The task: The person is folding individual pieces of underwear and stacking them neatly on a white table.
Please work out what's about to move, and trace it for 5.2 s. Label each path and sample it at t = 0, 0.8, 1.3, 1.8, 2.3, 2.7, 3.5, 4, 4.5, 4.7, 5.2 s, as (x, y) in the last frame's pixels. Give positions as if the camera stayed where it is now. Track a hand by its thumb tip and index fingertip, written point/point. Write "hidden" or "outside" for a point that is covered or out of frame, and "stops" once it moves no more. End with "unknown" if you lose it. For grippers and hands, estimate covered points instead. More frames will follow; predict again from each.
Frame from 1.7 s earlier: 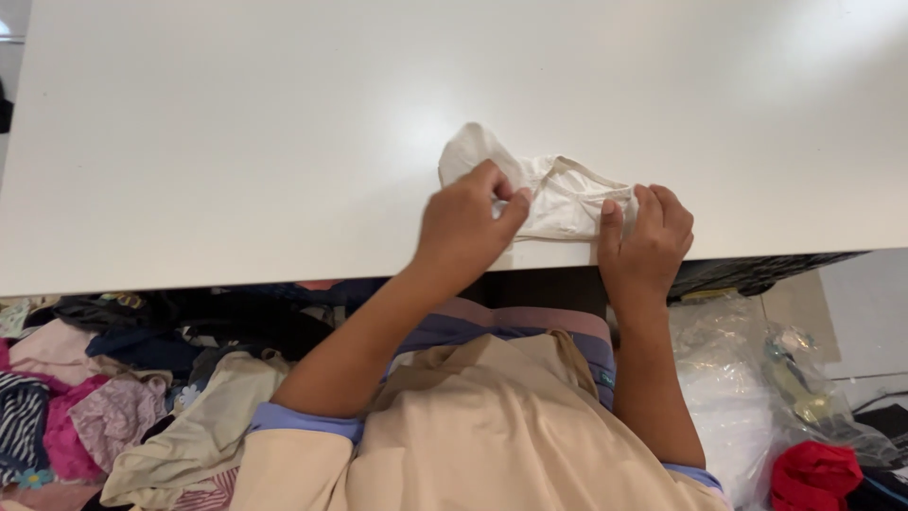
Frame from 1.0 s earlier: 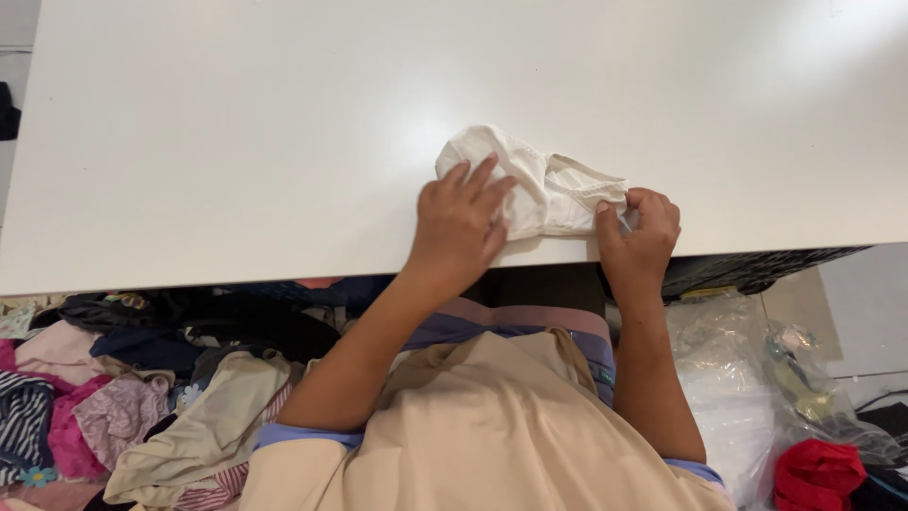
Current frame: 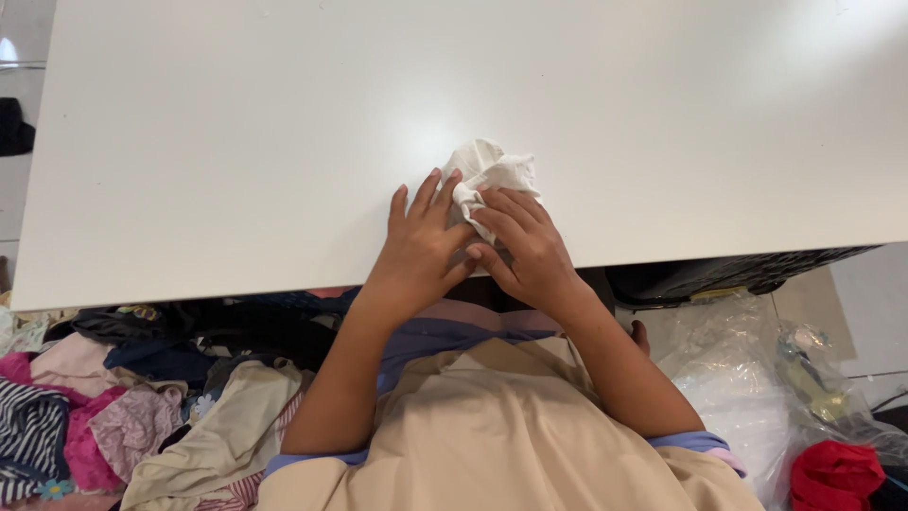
white underwear: (491, 182) (487, 186) (501, 237) (496, 223) (504, 215) (501, 206) (513, 207) (514, 202) (525, 201) (531, 198) (536, 199)
left hand: (479, 257)/(471, 232) (466, 246)/(463, 207) (490, 226)/(481, 193) (469, 200)/(463, 167) (490, 233)/(473, 193) (500, 242)/(477, 235) (458, 186)/(444, 197) (450, 170)/(446, 189) (520, 247)/(515, 190) (497, 238)/(505, 192) (502, 236)/(485, 234)
right hand: (464, 246)/(470, 214) (466, 247)/(476, 225) (535, 189)/(533, 164) (527, 179)/(533, 164) (542, 169)/(545, 162) (549, 164)/(548, 162) (564, 167)/(561, 160) (579, 163)/(575, 159) (564, 157)/(576, 155) (570, 156)/(580, 154) (578, 221)/(602, 218)

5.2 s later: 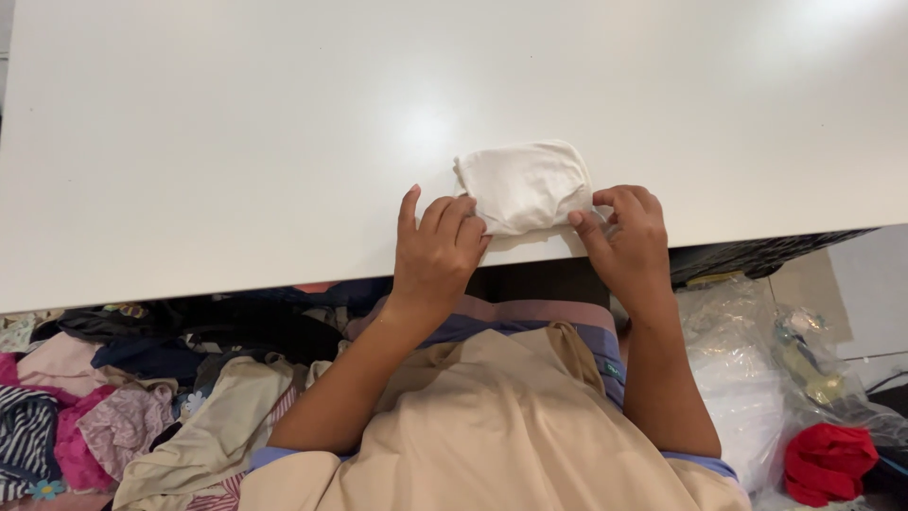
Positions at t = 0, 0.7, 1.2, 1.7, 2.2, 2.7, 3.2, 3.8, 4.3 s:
white underwear: (525, 187) (514, 173) (454, 96) hidden hidden hidden (429, 50) stops
cream lace underwear: hidden hidden hidden (316, 425) (318, 422) (271, 372) (330, 314) (482, 200) (476, 219)
pale greenish-beige underwear: (213, 433) (213, 433) (213, 433) (213, 433) (192, 454) (224, 427) stops
left hand: (492, 226)/(475, 225) (498, 230)/(510, 185) (407, 240)/(400, 213) (195, 411)/(149, 414) (278, 370)/(234, 359) (282, 357)/(274, 349) (245, 339)/(244, 313) (446, 182)/(418, 142) (414, 223)/(406, 212)
right hand: (571, 209)/(596, 205) (524, 214)/(515, 171) (488, 110)/(463, 85) unknown

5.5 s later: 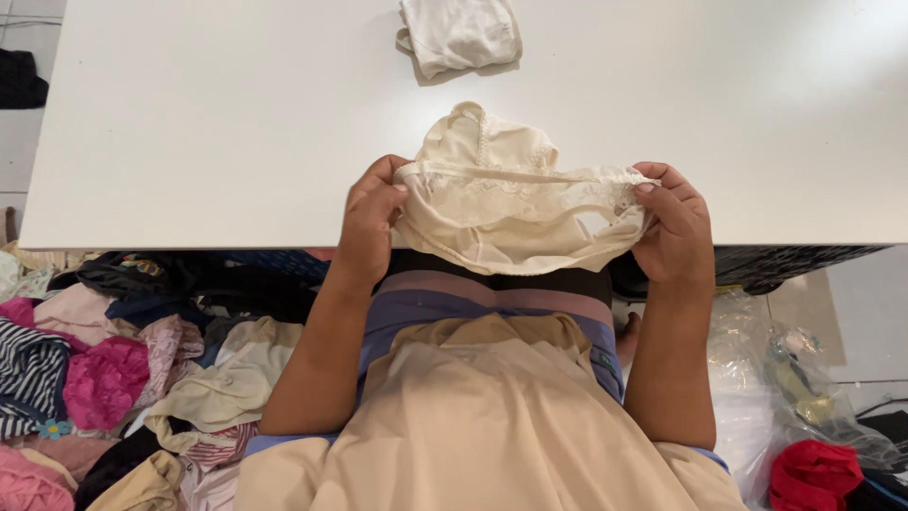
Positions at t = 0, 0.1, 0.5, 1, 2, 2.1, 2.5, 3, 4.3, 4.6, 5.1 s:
cream lace underwear: (511, 196) (512, 195) (516, 194) (516, 193) outside (580, 28) (511, 147) (501, 145) (505, 178) (508, 171) (567, 179)
left hand: (405, 196)/(418, 191) (422, 186)/(426, 183) (424, 187)/(433, 157) (436, 201)/(448, 196) (396, 47)/(414, 44) (396, 94)/(428, 85) (408, 229)/(429, 225) (403, 195)/(413, 182) (375, 159)/(362, 169) (403, 146)/(389, 146) (557, 150)/(546, 143)
right hand: (641, 188)/(636, 175) (641, 189)/(638, 173) (664, 176)/(658, 169) (682, 154)/(685, 151) (845, 44)/(800, 41) (801, 84)/(751, 85) (627, 214)/(615, 212) (592, 166)/(592, 141) (500, 223)/(502, 185) (482, 239)/(487, 183) (664, 211)/(656, 201)

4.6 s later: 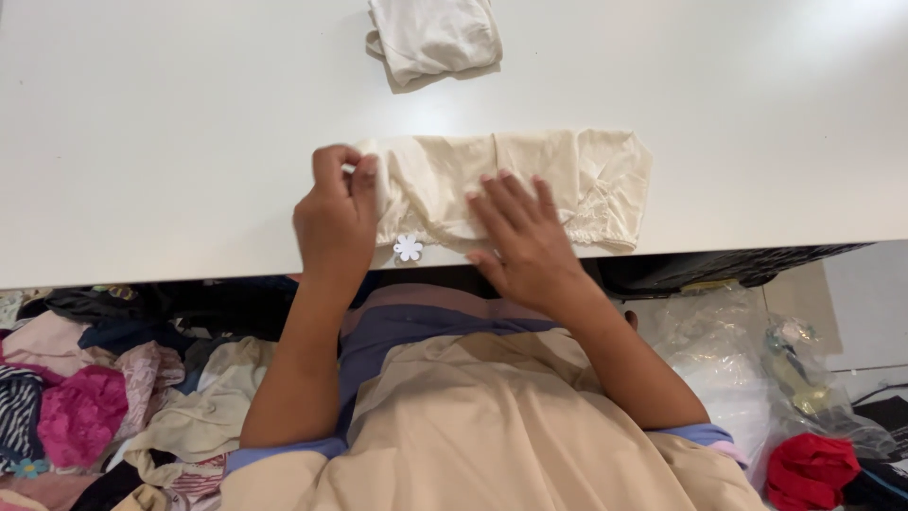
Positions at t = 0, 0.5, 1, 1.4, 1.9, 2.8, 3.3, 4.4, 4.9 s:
cream lace underwear: (490, 185) (553, 187) (540, 185) (522, 178) (484, 162) (473, 180) (478, 209) (432, 95) (470, 110)
left hand: (374, 165)/(359, 163) (541, 158)/(529, 149) (513, 228)/(504, 206) (488, 234)/(480, 211) (477, 237)/(471, 215) (486, 231)/(464, 208) (454, 162)/(444, 144) (448, 186)/(425, 136) (271, 296)/(277, 278)
right hand: (465, 258)/(468, 197) (656, 221)/(647, 208) (616, 199)/(639, 214) (572, 160)/(586, 165) (464, 213)/(470, 171) (479, 223)/(470, 194) (506, 172)/(521, 135) (434, 124)/(433, 86) (355, 206)/(327, 204)

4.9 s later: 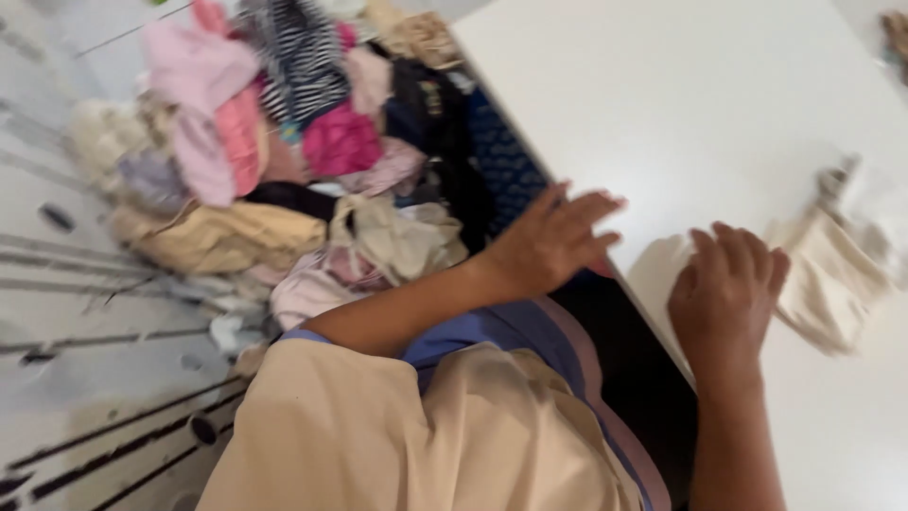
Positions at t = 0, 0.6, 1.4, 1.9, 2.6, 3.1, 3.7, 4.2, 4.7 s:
mauve patterned underwear: (390, 168) (419, 155) (305, 134) (302, 128) (290, 129) (306, 138) (326, 129) (340, 123) (376, 193)
magenta underwear: (340, 138) (355, 132) (334, 101) (248, 154) (248, 154) (248, 154) (283, 149) (309, 146) (331, 133)
pale greenish-beige underwear: (397, 238) (397, 238) (331, 194) (332, 181) (332, 181) (332, 181) (332, 181) (332, 181) hidden
pale pink underwear: hidden hidden (439, 225) (452, 207) (357, 129) stops
tan underwear with flower tag: hidden hidden (431, 285) (431, 285) (462, 253) (493, 227) (474, 264) hidden hidden
light lilac underwear: (309, 291) (309, 291) (309, 291) (309, 291) (309, 291) (309, 291) (313, 270) (396, 233) (409, 193)
black underwear: hidden hidden hidden hidden hidden hidden hidden (384, 281) (450, 260)
left hand: (593, 239)/(613, 235) (404, 180)/(399, 167) (276, 154)/(261, 152) (405, 187)/(387, 150) (352, 163)/(329, 145) (352, 165)/(335, 158) (369, 144)/(367, 138) (372, 139)/(372, 137) (432, 199)/(430, 204)
right hand: (712, 262)/(699, 238) (443, 278)/(440, 240) (450, 236)/(453, 229) (511, 199)/(501, 188) (454, 304)/(455, 261) (524, 177)/(524, 172) (372, 345)/(339, 362) (432, 269)/(437, 249) (475, 220)/(470, 198)

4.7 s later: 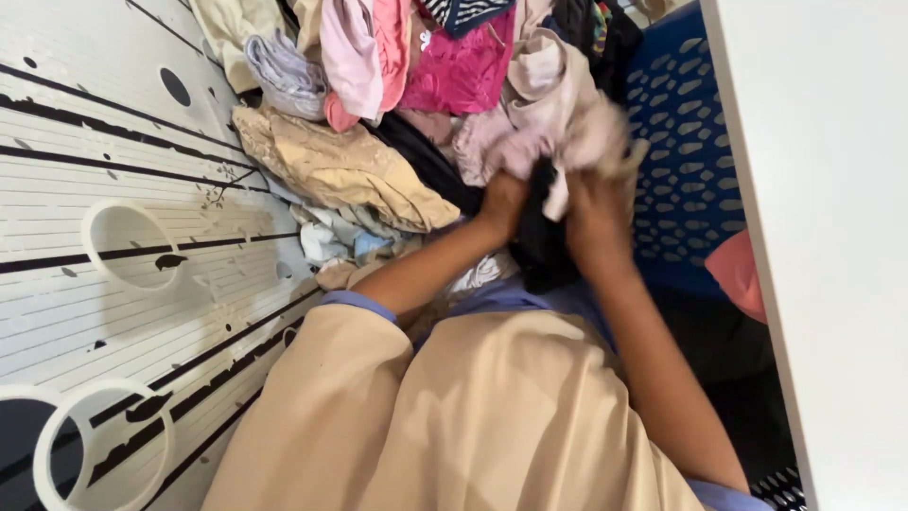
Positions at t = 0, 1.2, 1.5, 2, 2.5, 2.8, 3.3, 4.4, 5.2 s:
white and pink lace-trimmed underwear: hidden (506, 115) (491, 115) (800, 255) outside outside outside outside outside
mauve patterned underwear: (485, 142) (550, 198) stops
tan underwear with flower tag: hidden (609, 232) (614, 234) (627, 250) (641, 267) (641, 267) (641, 267) hidden hidden
black underwear: (539, 234) (571, 253) (571, 253) (571, 253) (571, 253) (571, 253) (571, 253) hidden hidden
left hand: (541, 162)/(537, 167) (490, 127)/(489, 122) (475, 100)/(488, 92) (776, 258)/(816, 239) outside outside outside outside outside
right hand: (580, 198)/(583, 173) (597, 254)/(596, 242) (607, 258)/(600, 243) (675, 311)/(729, 271) outside outside outside outside outside

